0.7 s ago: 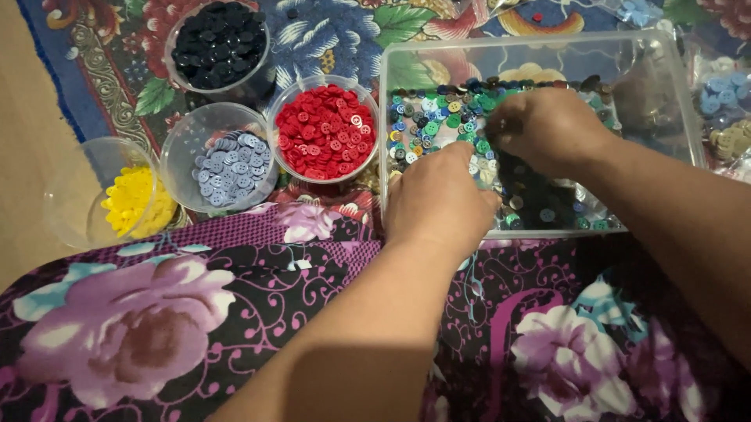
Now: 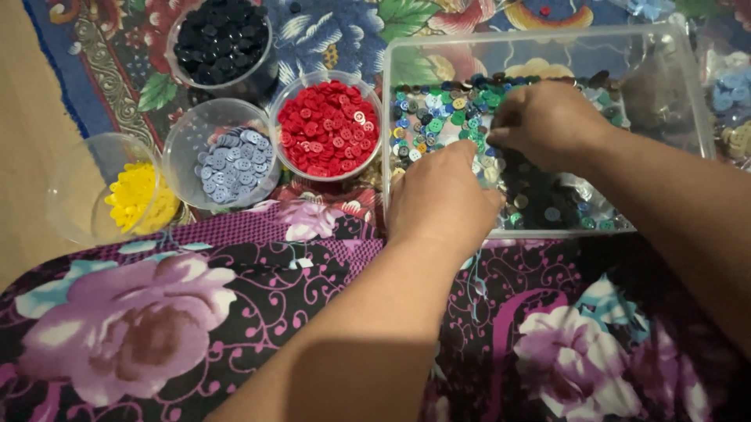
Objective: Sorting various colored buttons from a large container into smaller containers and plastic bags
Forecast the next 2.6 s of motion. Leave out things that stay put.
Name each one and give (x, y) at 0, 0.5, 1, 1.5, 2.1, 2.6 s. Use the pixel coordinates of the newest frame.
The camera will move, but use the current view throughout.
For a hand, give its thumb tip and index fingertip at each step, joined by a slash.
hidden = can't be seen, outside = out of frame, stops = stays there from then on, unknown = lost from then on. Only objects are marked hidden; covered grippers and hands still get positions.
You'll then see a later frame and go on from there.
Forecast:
left hand: (483, 198)/(468, 165) (486, 198)/(467, 156) (491, 196)/(471, 159) (491, 197)/(470, 165) (495, 197)/(477, 174) (502, 198)/(480, 174)
right hand: (497, 140)/(503, 128) (527, 110)/(517, 111) (487, 131)/(491, 128) (477, 125)/(473, 119) (478, 127)/(473, 118) (480, 119)/(483, 105)

